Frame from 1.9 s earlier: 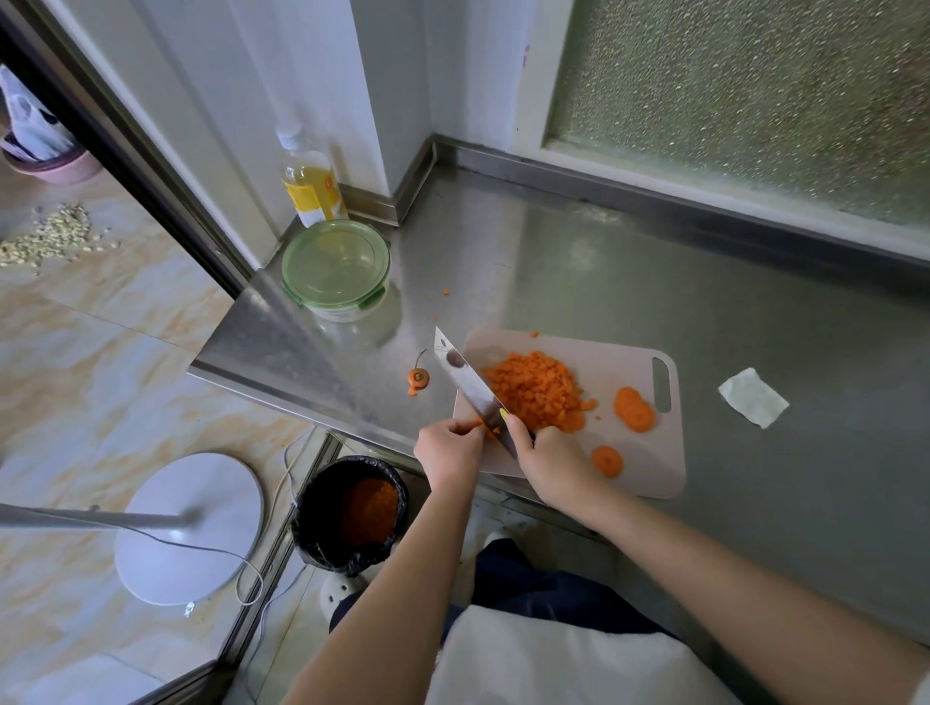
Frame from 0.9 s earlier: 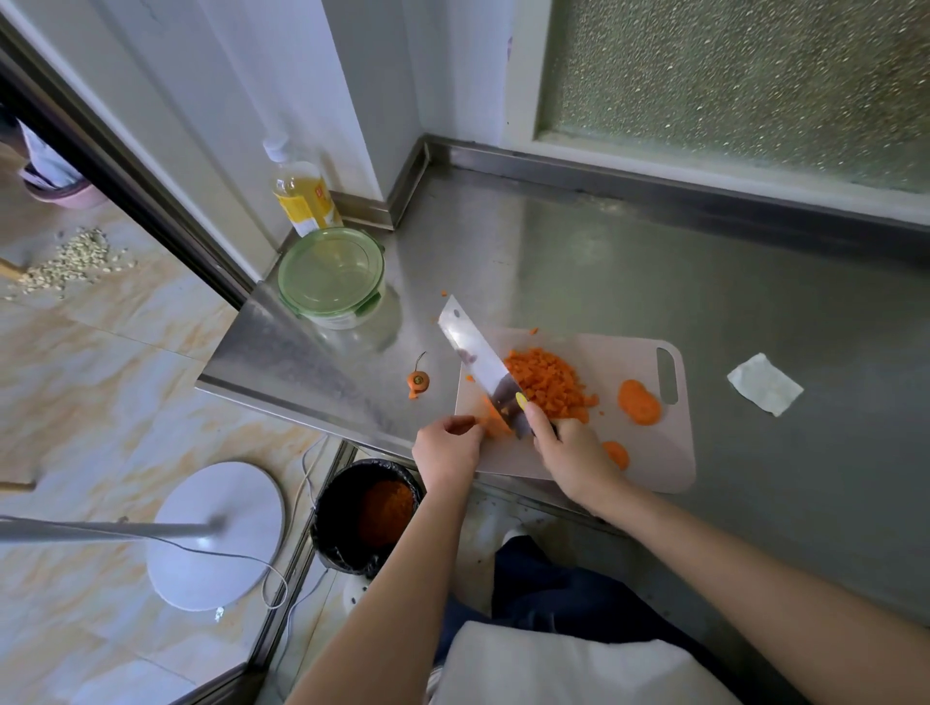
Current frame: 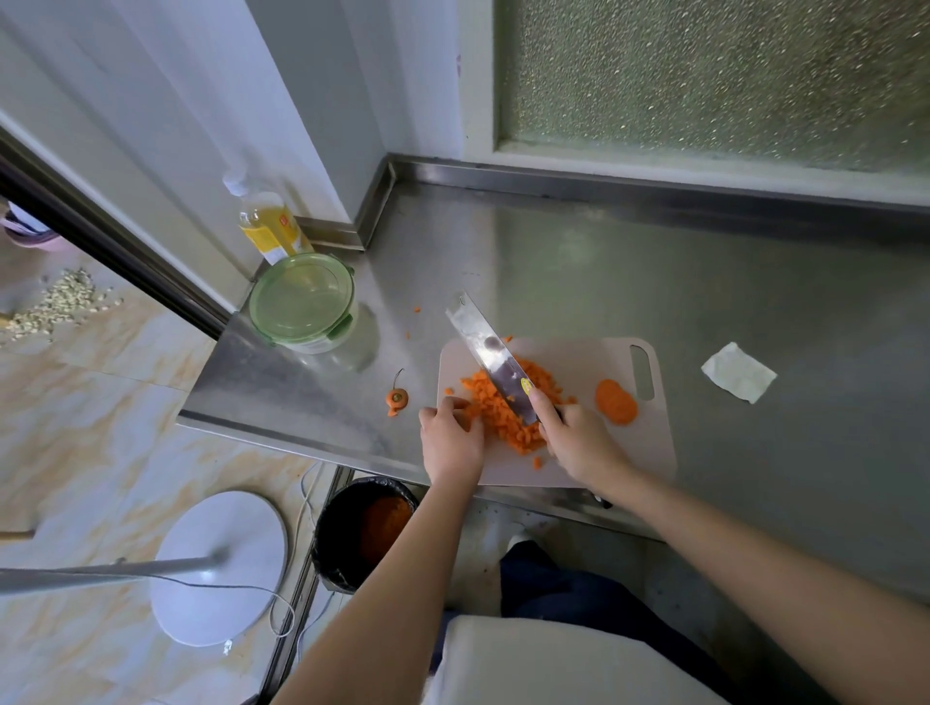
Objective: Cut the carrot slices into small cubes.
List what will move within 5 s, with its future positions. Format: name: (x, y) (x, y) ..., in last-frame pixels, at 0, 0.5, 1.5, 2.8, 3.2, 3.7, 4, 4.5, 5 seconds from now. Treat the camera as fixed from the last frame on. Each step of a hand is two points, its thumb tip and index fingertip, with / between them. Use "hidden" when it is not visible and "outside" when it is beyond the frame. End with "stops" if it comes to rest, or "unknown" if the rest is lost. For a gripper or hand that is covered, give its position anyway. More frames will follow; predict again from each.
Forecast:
kitchen knife with black handle: (498, 365) (492, 368) (493, 375) (491, 435) (500, 382) (498, 374) (498, 380) (504, 384) (492, 384)
bunch of carrot strips: (468, 416) (479, 426) (476, 439) hidden (464, 443) (477, 435) (476, 435) (473, 424) (476, 423)
left hand: (476, 412)/(468, 403) (480, 430)/(470, 415) (463, 421)/(459, 394) (459, 372)/(477, 368) (411, 364)/(423, 351) (477, 429)/(460, 414) (475, 440)/(462, 416) (472, 425)/(469, 401) (485, 421)/(476, 403)
right hand: (530, 387)/(554, 446) (523, 386)/(550, 442) (525, 401)/(551, 450) (520, 453)/(554, 443) (519, 413)/(550, 414) (526, 408)/(551, 423) (527, 417)/(565, 444) (534, 425)/(575, 453) (519, 413)/(536, 463)

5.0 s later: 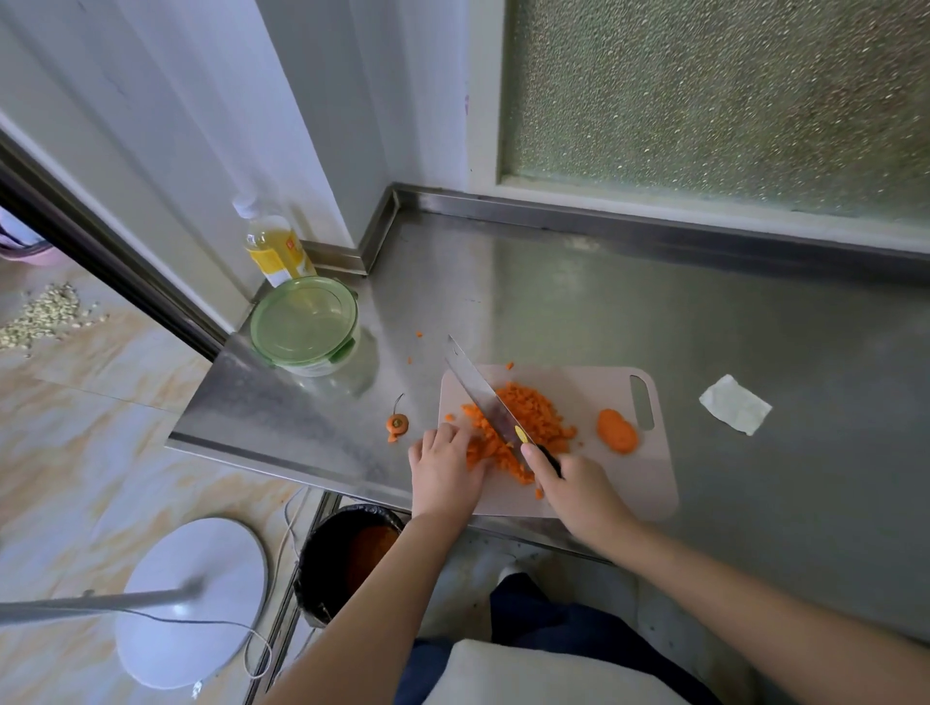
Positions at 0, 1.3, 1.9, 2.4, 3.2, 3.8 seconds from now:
kitchen knife with black handle: (497, 411) (489, 388) (489, 387) (503, 371) (494, 400) (471, 421)
left hand: (487, 449)/(477, 430) (453, 408)/(457, 407) (494, 448)/(477, 423) (489, 424)/(481, 420) (461, 457)/(468, 428) (463, 463)/(464, 442)
right hand: (524, 442)/(540, 494) (517, 422)/(543, 473) (517, 424)/(538, 475) (528, 410)/(547, 457) (523, 432)/(540, 478) (498, 453)/(520, 505)

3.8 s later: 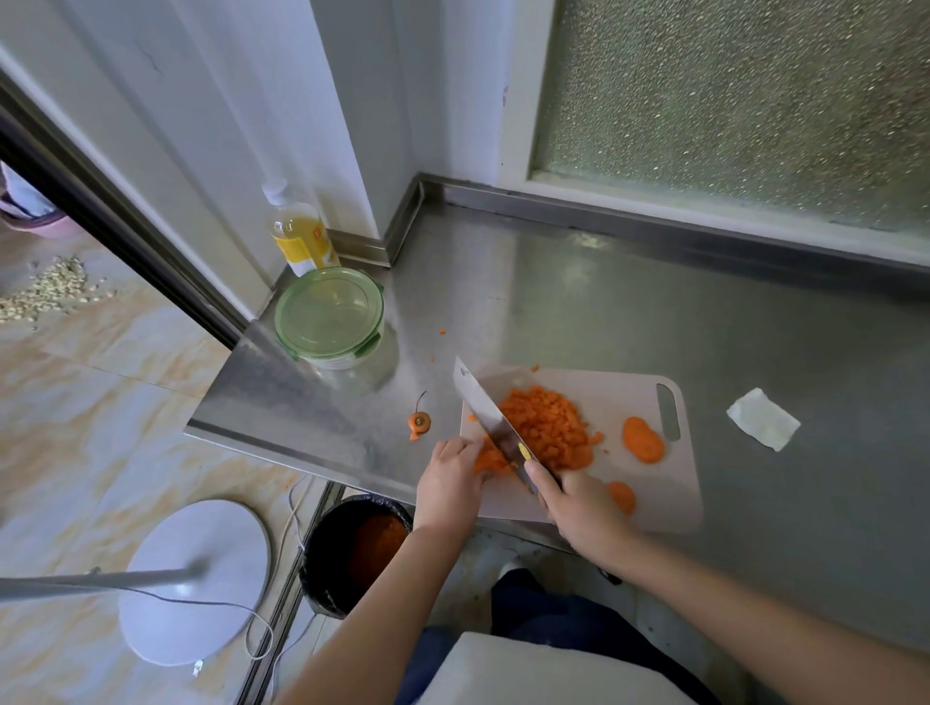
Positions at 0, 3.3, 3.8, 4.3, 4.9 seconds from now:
kitchen knife with black handle: (498, 424) (498, 408) (490, 422) (477, 420) (473, 410)
left hand: (485, 465)/(487, 444) (487, 468)/(489, 462) (481, 467)/(487, 460) (483, 476)/(487, 469) (486, 468)/(487, 459)
right hand: (526, 458)/(546, 512) (527, 428)/(540, 487) (520, 450)/(545, 498) (528, 467)/(536, 442) (507, 440)/(513, 474)

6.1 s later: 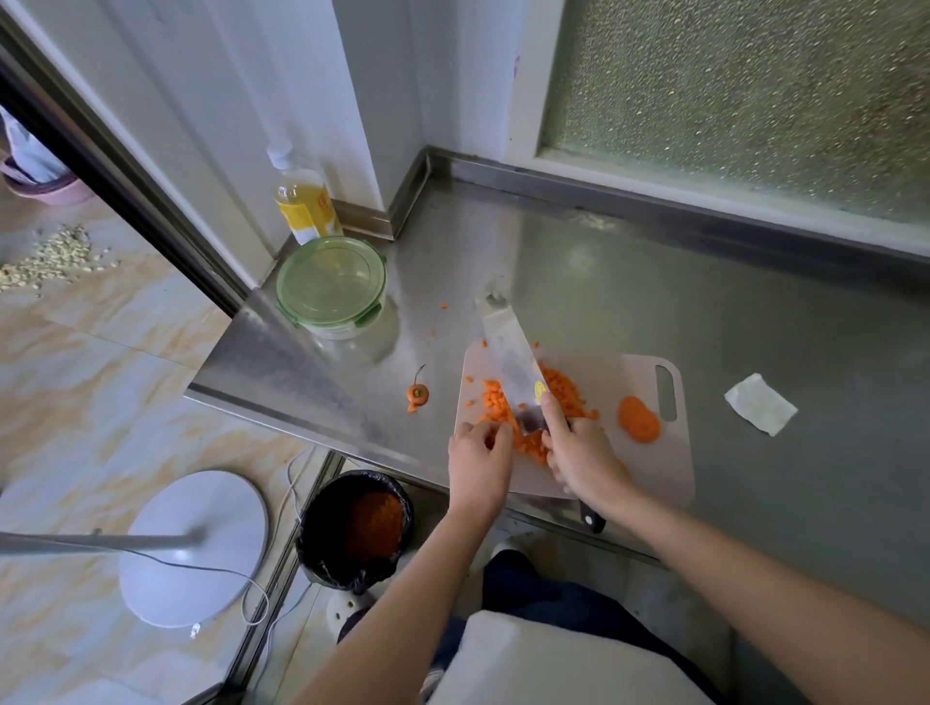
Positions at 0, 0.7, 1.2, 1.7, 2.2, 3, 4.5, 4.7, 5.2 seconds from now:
kitchen knife with black handle: (517, 368) (514, 368) (486, 392) (488, 394) (488, 387) (477, 392) (477, 402) (472, 400) (471, 389)
left hand: (505, 425)/(512, 449) (480, 428)/(474, 424) (474, 433)/(480, 431) (477, 436)/(484, 444) (475, 443)/(480, 448) (473, 434)/(480, 438) (471, 441)/(473, 441) (470, 440)/(474, 442) (501, 456)/(471, 424)
right hand: (542, 389)/(555, 451) (537, 393)/(557, 453) (518, 421)/(538, 473) (517, 419)/(550, 475) (520, 419)/(547, 474) (542, 457)/(545, 411) (507, 438)/(533, 491) (500, 444)/(527, 490) (501, 418)/(518, 462)

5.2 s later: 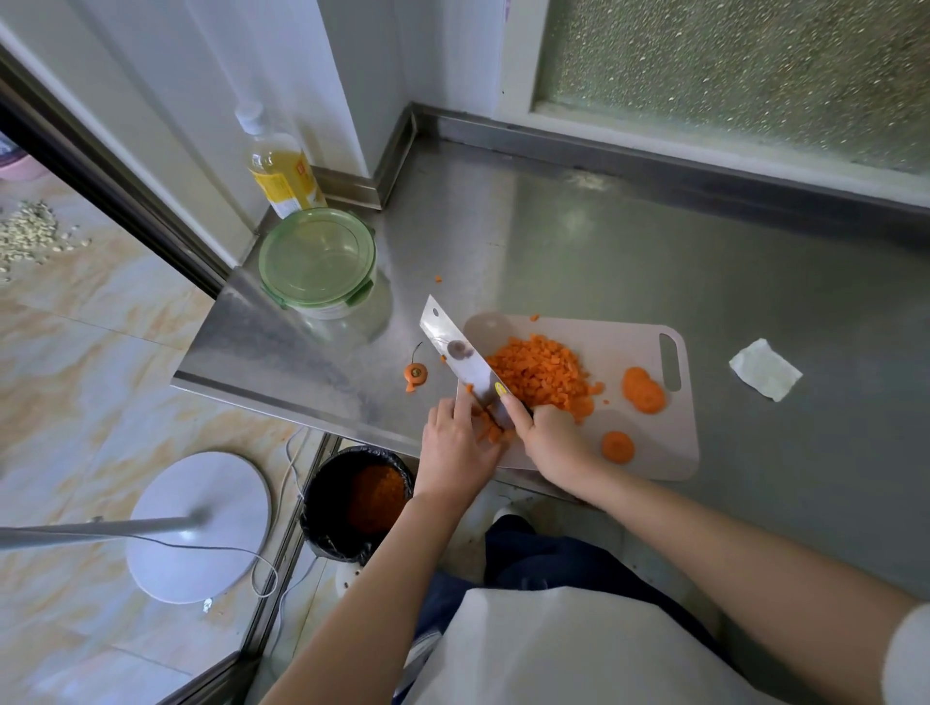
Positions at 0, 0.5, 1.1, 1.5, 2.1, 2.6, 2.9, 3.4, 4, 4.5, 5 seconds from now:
kitchen knife with black handle: (472, 368) (478, 377) (456, 377) (478, 364) (456, 367) (462, 372) (456, 366) (587, 307) (653, 310) (658, 307) (680, 316)
bunch of carrot strips: (485, 424) (477, 423) (476, 428) (467, 420) (470, 416) (470, 415) (472, 415) hidden hidden hidden hidden
left hand: (504, 434)/(473, 402) (477, 438)/(467, 426) (473, 432)/(480, 426) (470, 429)/(463, 420) (475, 418)/(459, 413) (474, 415)/(460, 409) (477, 416)/(465, 409) (511, 411)/(508, 400) (579, 409)/(574, 387) (608, 420)/(609, 404) (615, 436)/(613, 417)
right hand: (504, 396)/(523, 440) (513, 406)/(541, 461) (492, 410)/(519, 449) (510, 394)/(529, 446) (488, 400)/(516, 448) (497, 405)/(521, 456) (485, 396)/(508, 444) (610, 348)/(619, 403) (674, 354)/(677, 411) (675, 356)/(679, 414) (698, 365)/(698, 421)

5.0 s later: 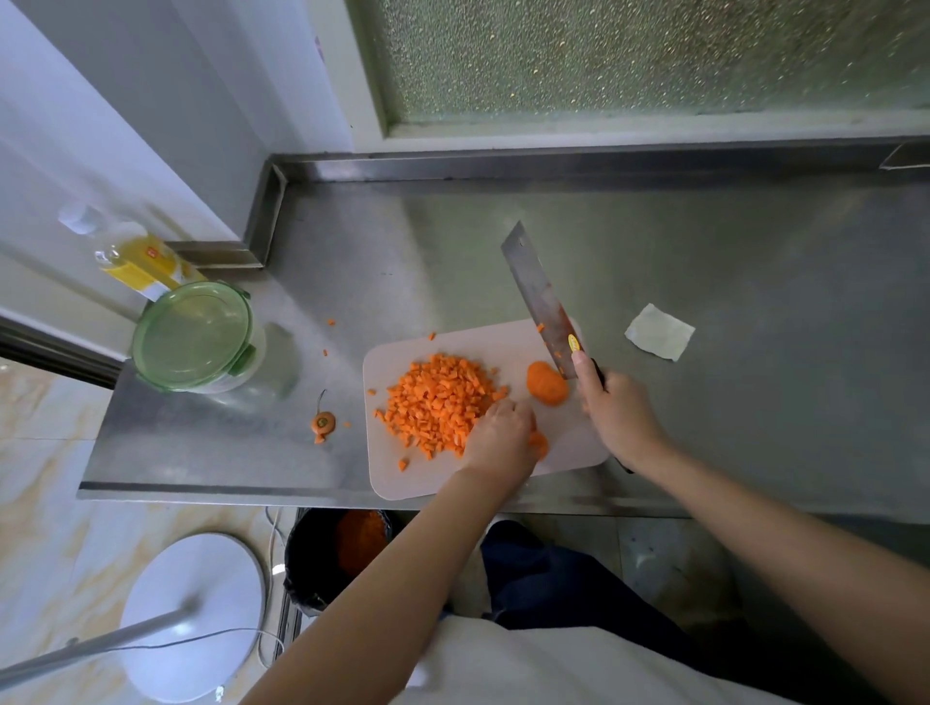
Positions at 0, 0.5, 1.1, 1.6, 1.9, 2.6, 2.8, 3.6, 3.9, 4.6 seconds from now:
kitchen knife with black handle: (548, 308) (550, 311) (562, 301) (548, 316) (461, 376) (424, 398) (435, 390) (419, 397) (422, 404) (404, 403)
pile of diced carrot: (437, 403) (437, 403) (437, 403) (437, 403) (437, 403) (463, 392) (476, 387) (462, 389) stops
round carrot slice: (536, 445) (537, 454) (560, 402) (532, 407) (383, 416) (357, 455) (392, 438) (419, 437) stops
oval carrot slice: (549, 387) (549, 387) (560, 394) (532, 404) (384, 415) (360, 453) (394, 436) (421, 435) stops
left hand: (528, 436)/(525, 417) (520, 443)/(527, 415) (555, 395)/(565, 389) (526, 411)/(536, 403) (399, 420)/(387, 397) (376, 451)/(360, 434) (409, 434)/(388, 418) (422, 438)/(403, 411) (421, 437)/(403, 412) (420, 439)/(416, 424)
right hand: (576, 351)/(589, 405) (580, 353)/(594, 408) (589, 344)/(594, 398) (577, 359)/(590, 417) (492, 410)/(515, 461) (445, 428)/(476, 476) (456, 422)/(486, 469) (445, 431)/(475, 476) (457, 427)/(493, 477) (433, 436)/(468, 481)

